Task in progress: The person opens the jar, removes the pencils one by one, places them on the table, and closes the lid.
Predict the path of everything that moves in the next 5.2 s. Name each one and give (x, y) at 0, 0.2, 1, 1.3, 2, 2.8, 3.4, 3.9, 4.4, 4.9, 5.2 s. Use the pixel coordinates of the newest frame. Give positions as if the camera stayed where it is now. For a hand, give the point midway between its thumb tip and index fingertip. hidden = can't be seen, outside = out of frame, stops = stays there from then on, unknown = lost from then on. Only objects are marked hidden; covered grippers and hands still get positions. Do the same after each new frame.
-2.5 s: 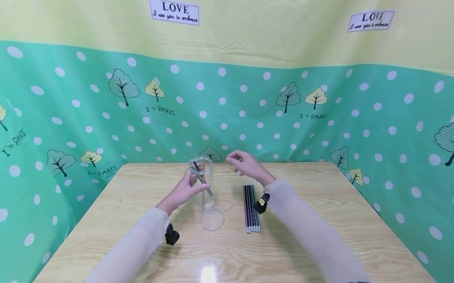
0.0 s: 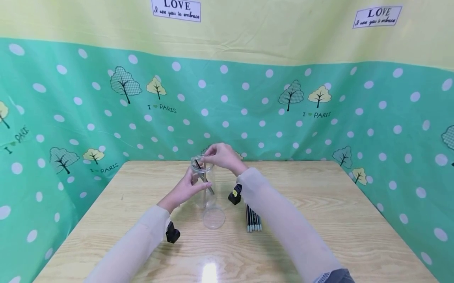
yellow pencil: (205, 179) (205, 179) (206, 180) (206, 180) (205, 179) (208, 177) (209, 169) (210, 161) (214, 153) (221, 145) (227, 140)
right hand: (200, 160) (200, 160) (200, 158) (200, 158) (199, 157) (202, 150) (207, 144) (213, 136) (219, 130) (230, 121) (239, 115)

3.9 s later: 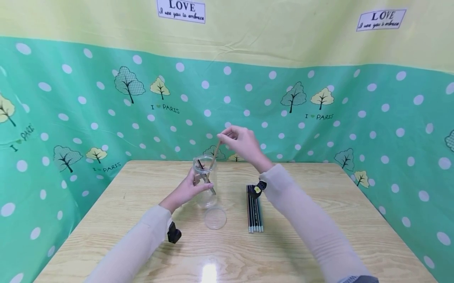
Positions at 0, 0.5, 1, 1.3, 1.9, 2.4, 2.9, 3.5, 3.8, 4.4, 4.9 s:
yellow pencil: (214, 161) (217, 153) (224, 145) (230, 141) (245, 146) (253, 151) (258, 160) (260, 175) (261, 182) (265, 197) (265, 204)
right hand: (216, 136) (223, 130) (234, 122) (243, 116) (254, 115) (260, 118) (263, 128) (261, 145) (261, 152) (261, 166) (260, 177)

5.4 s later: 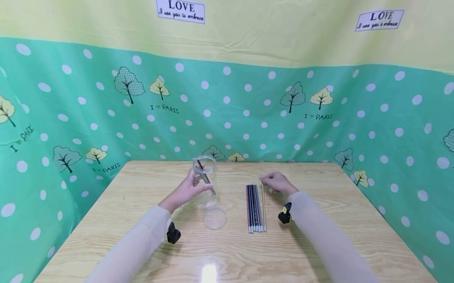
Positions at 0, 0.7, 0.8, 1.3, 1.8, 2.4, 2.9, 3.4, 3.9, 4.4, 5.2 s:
right hand: (260, 182) (258, 187) (257, 188) (255, 186) (256, 186) (254, 179) (243, 170) (233, 162) (219, 160) (207, 162) (193, 166)

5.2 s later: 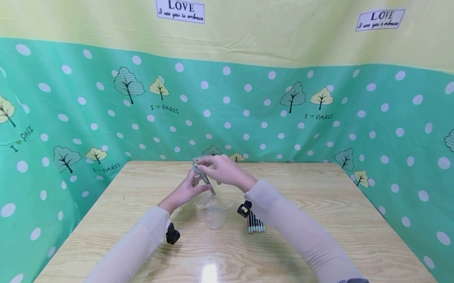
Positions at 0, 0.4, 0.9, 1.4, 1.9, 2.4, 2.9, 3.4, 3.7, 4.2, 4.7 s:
teal pencil: hidden hidden hidden hidden (204, 181) (205, 180) (206, 173) (212, 164) (217, 158) (224, 152) (230, 149)
right hand: (193, 167) (192, 168) (192, 172) (192, 170) (193, 168) (196, 162) (205, 151) (217, 141) (226, 136) (238, 130) (248, 128)

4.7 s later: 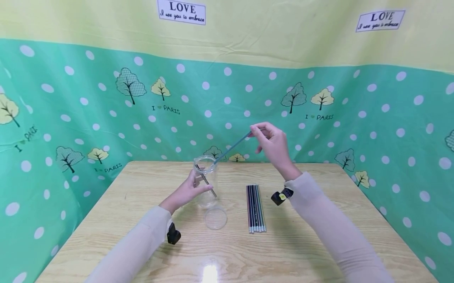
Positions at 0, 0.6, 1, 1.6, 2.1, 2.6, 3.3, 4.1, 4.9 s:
teal pencil: (231, 149) (236, 147) (241, 147) (250, 153) (254, 165) (255, 175) (264, 189) (268, 204) (265, 208)
right hand: (249, 128) (257, 126) (261, 125) (263, 127) (260, 136) (260, 143) (262, 160) (263, 178) (260, 185)

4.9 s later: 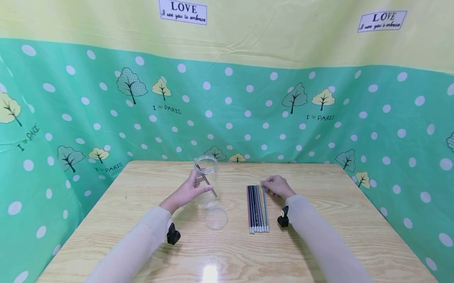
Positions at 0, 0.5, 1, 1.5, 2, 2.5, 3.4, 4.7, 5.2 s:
right hand: (261, 185) (259, 187) (259, 186) (258, 186) (259, 184) (258, 178) (236, 167) (196, 167) (193, 167)

